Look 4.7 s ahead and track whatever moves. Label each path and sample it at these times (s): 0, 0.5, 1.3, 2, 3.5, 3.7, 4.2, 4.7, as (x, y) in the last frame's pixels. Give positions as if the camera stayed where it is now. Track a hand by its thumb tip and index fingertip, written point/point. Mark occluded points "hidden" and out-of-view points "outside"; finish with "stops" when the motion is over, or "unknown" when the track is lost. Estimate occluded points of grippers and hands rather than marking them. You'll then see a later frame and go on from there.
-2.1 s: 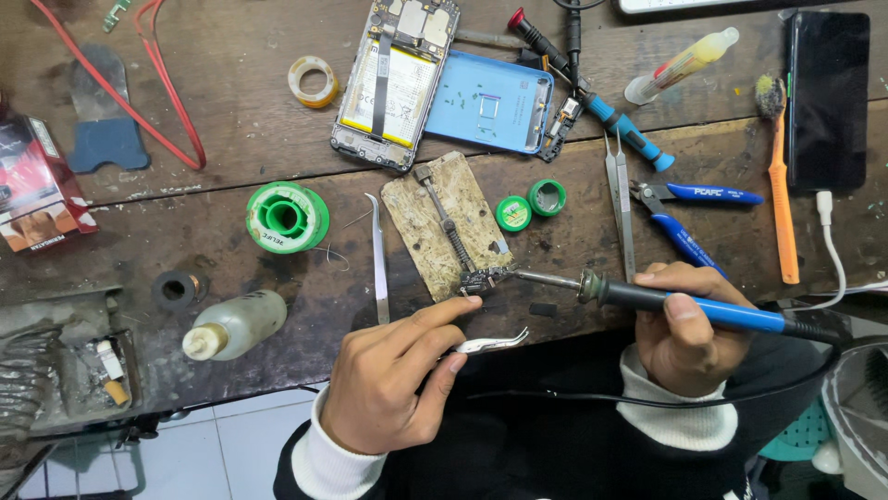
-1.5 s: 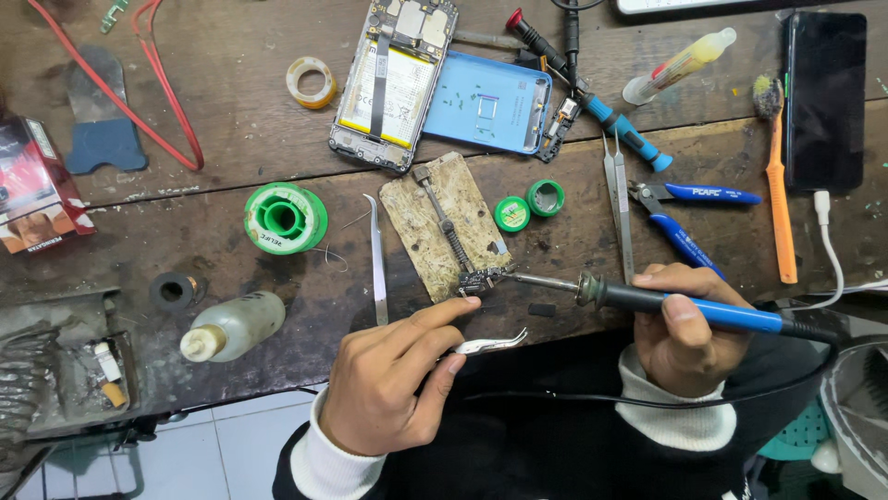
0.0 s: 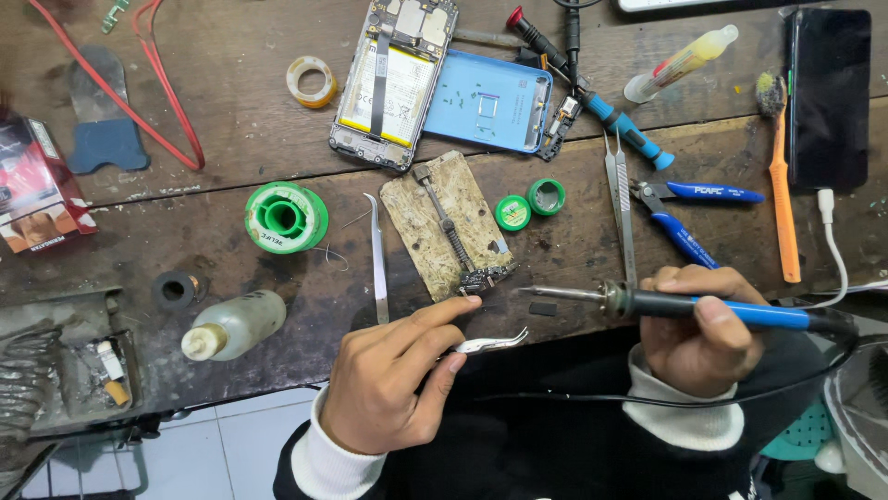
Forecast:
blue-handled soldering iron: (685, 306) (715, 315) (747, 285) (728, 317) (726, 284) (705, 294) (721, 313) (366, 321)
curved metal tweezers: (473, 344) (474, 334) (483, 319) (494, 316) (481, 341) stops
green solder spool: (286, 218) (286, 218) (286, 218) (286, 218) (286, 218) (286, 218) (286, 218) (299, 245)
thin solder wire: (337, 256) (337, 256) (337, 256) (337, 256) (337, 256) (327, 264) (292, 292) (310, 324)
left hand: (459, 350)/(457, 345) (458, 344)/(459, 340) (477, 339)/(474, 328) (493, 333)/(480, 325) (345, 289)/(340, 261) (326, 275)/(319, 242) (287, 321)/(281, 306) (300, 357)/(259, 390)
right hand: (708, 309)/(679, 297) (741, 316)/(707, 301) (722, 311)/(752, 293) (727, 334)/(757, 327) (706, 297)/(701, 280) (692, 303)/(683, 286) (685, 360)/(681, 321) (353, 354)/(341, 354)

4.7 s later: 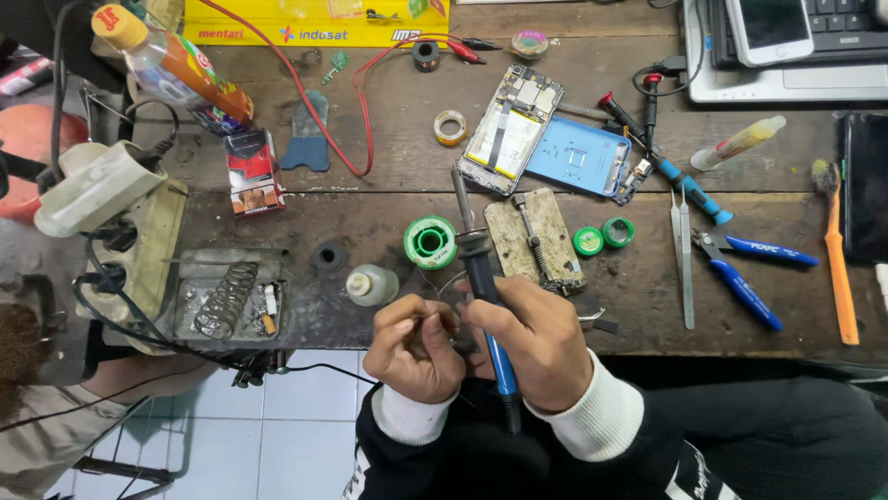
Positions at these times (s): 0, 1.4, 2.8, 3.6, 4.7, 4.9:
blue-handled soldering iron: (484, 292) (617, 351) (706, 378) (687, 376) stops
thin solder wire: (447, 286) (549, 343) (567, 290) stops
left hand: (427, 316)/(405, 327) (525, 341)/(524, 338) (555, 299)/(548, 305) stops
right hand: (468, 318)/(467, 309) (585, 370)/(595, 373) (715, 388)/(714, 362) (688, 378)/(692, 360) stops

